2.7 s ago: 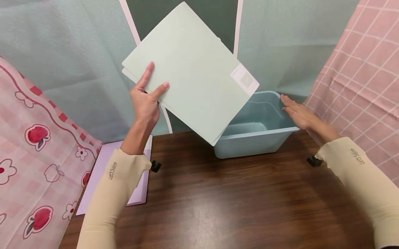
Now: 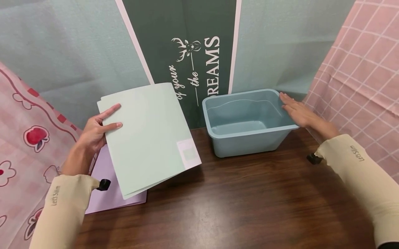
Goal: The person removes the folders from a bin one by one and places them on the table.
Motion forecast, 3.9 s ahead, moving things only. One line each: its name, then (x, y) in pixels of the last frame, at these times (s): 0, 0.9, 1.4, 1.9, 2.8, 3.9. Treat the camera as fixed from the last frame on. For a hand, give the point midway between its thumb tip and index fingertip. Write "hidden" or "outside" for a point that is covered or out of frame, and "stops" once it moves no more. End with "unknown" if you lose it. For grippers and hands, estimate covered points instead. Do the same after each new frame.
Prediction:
light green folder: (150, 137) (167, 148) (173, 152) (177, 156) (180, 158) (182, 159)
left hand: (121, 113) (146, 125) (156, 130) (162, 134) (164, 140) (163, 141)

